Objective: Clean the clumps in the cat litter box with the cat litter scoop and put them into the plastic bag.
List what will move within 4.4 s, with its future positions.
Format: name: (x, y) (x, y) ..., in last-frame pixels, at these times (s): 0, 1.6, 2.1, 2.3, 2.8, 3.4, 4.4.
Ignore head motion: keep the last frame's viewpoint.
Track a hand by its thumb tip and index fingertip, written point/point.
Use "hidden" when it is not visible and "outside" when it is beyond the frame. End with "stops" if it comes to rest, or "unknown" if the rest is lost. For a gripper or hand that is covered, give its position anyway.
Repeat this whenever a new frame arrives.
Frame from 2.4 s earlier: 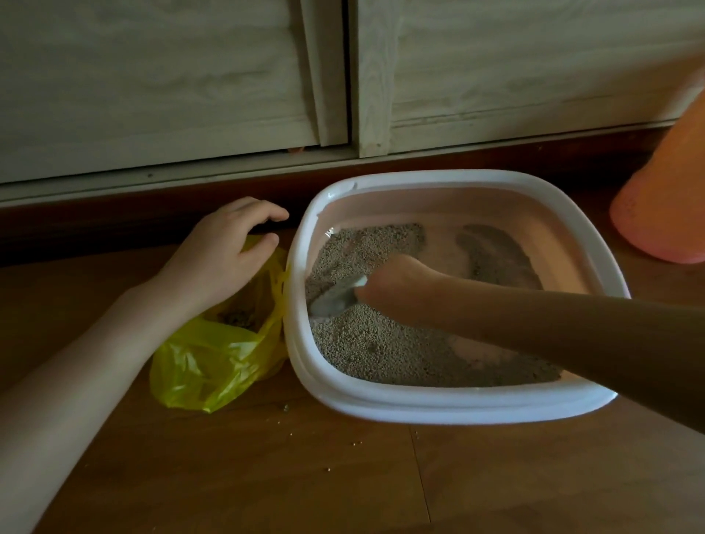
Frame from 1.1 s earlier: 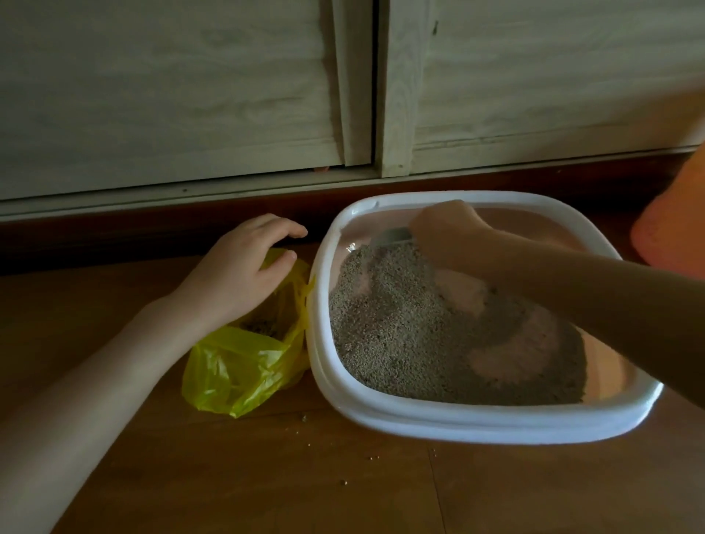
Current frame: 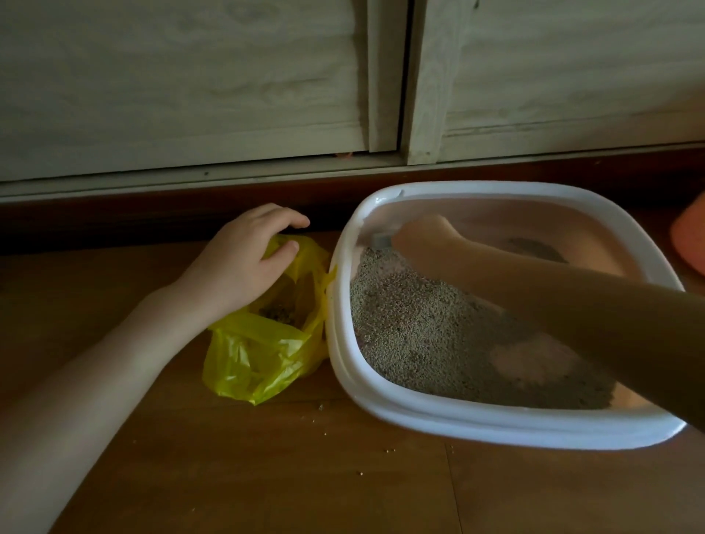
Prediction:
gray-blue slotted litter scoop: (381, 240) hidden (476, 326) (467, 334) (416, 350) (402, 346) (429, 293)
left hand: (298, 239)/(312, 215) (315, 230)/(328, 209) (320, 231)/(332, 210) (321, 232)/(334, 211) (318, 233)/(331, 212) (312, 233)/(325, 212) (322, 236)/(335, 213)

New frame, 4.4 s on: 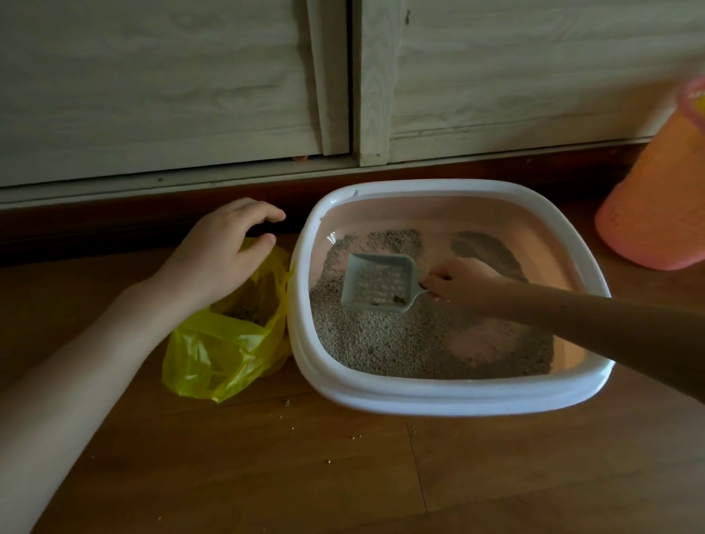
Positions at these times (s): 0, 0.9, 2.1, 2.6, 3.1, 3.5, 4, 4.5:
gray-blue slotted litter scoop: (382, 283) (242, 281) (416, 346) (371, 338) (350, 315) (354, 295) (384, 283) (371, 292)
left hand: (274, 232)/(286, 210) (175, 204)/(188, 181) (290, 238)/(303, 218) (280, 239)/(291, 220) (270, 238)/(281, 219) (270, 234)/(282, 214) (276, 231)/(288, 210) (264, 234)/(277, 212)
right hand: (420, 277)/(432, 301) (336, 281)/(305, 276) (425, 337)/(447, 350) (380, 333)/(403, 348) (365, 314)/(383, 333) (380, 300)/(400, 324) (408, 288)/(428, 306) (396, 288)/(419, 299)

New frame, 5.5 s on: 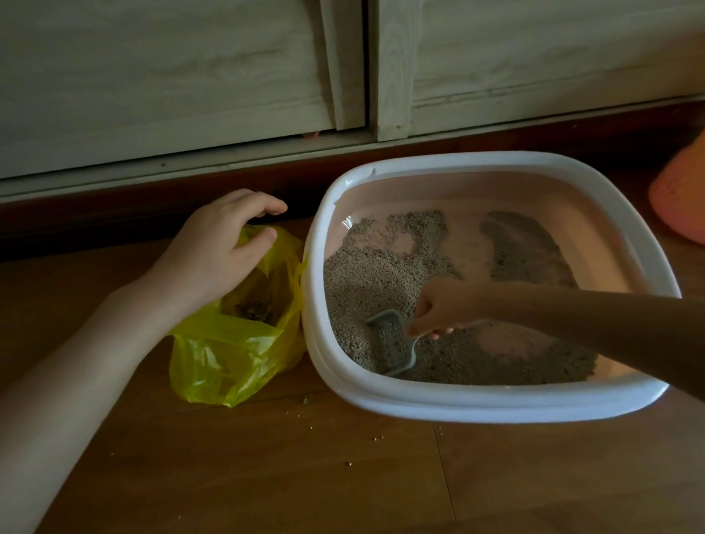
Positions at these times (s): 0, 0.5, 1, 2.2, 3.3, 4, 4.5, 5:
gray-blue slotted litter scoop: (394, 341) (387, 311) (406, 269) (263, 293) (520, 312) (528, 322) stops
left hand: (274, 226)/(288, 202) (271, 224)/(286, 199) (276, 219)/(290, 193) (181, 204)/(194, 175) (326, 226)/(341, 204) (322, 232)/(339, 208) (321, 235)/(338, 211) (330, 253)/(334, 214)
right hand: (404, 330)/(430, 337) (418, 306)/(446, 323) (443, 269)/(477, 293) (312, 302)/(322, 295) (556, 345)/(540, 323) (541, 347)/(545, 344) (530, 329)/(546, 329) (475, 300)/(445, 260)

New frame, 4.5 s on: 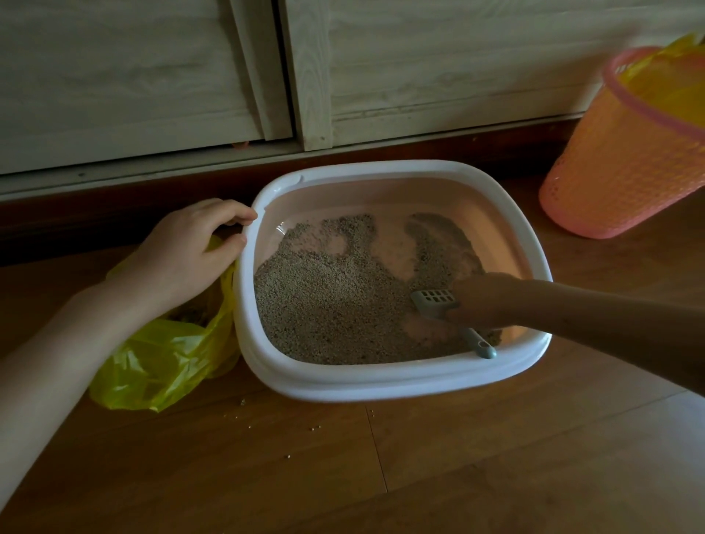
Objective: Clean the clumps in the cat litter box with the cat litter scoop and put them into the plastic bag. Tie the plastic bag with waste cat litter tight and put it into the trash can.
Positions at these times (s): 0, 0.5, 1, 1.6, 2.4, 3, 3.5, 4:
yellow plastic waste bag: (169, 346) (169, 346) (169, 346) (58, 290) (12, 298) outside hidden hidden
left hand: (242, 235)/(258, 212) (250, 250)/(254, 215) (157, 343)/(170, 284) outside outside/(8, 171) outside unknown
right hand: (440, 311)/(455, 311) (392, 288)/(364, 255) (181, 262)/(147, 205) (95, 136)/(71, 125) (44, 251)/(23, 183) outside unknown

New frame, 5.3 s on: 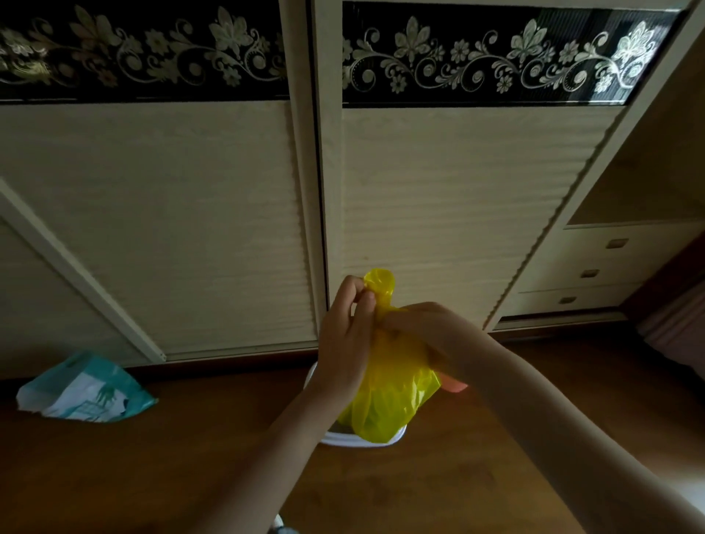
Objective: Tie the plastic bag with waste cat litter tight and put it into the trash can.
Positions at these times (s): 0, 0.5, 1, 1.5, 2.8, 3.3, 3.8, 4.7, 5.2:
yellow plastic waste bag: (391, 377) (403, 361) (406, 337) (403, 340) (366, 336) (463, 377) (583, 330) (496, 313) (468, 340)
left hand: (369, 293)/(374, 311) (403, 288)/(400, 293) (387, 280)/(395, 290) (355, 284)/(368, 294) (378, 376)/(391, 331) (458, 368)/(462, 360) (560, 324)/(559, 311) (497, 316)/(494, 311) (464, 340)/(465, 337)
right hand: (375, 321)/(376, 332) (408, 292)/(396, 313) (449, 276)/(420, 296) (488, 287)/(475, 312) (368, 327)/(367, 316) (466, 360)/(474, 332) (587, 321)/(591, 314) (500, 311)/(500, 309) (467, 338)/(468, 337)

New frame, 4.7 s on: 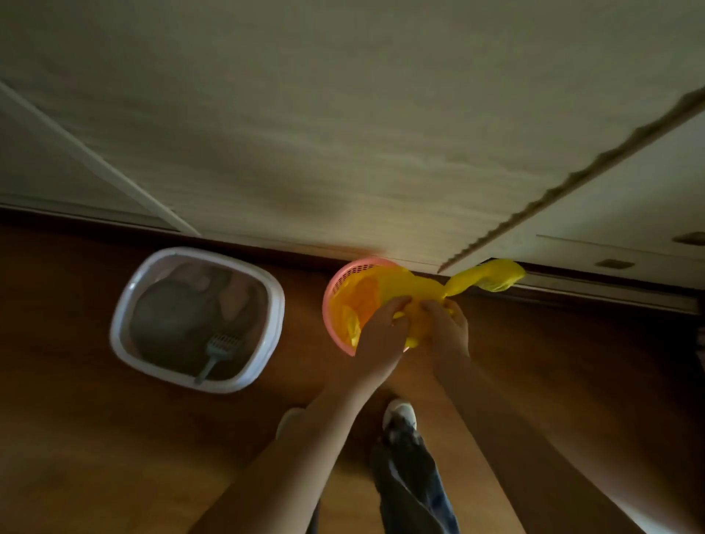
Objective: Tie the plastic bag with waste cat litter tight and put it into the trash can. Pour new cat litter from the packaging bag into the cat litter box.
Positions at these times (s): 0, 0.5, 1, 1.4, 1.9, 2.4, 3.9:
yellow plastic waste bag: (411, 303) (381, 300) (368, 312) (368, 312) (368, 312) (368, 312) hidden
left hand: (406, 314)/(411, 295) (371, 301)/(378, 294) (359, 302)/(362, 299) (334, 274)/(350, 272) (224, 315)/(251, 294) outside/(27, 507) outside
right hand: (422, 302)/(429, 295) (381, 295)/(386, 294) (381, 295)/(380, 293) (401, 269)/(383, 271) (347, 249)/(319, 259) (139, 417)/(117, 415) outside

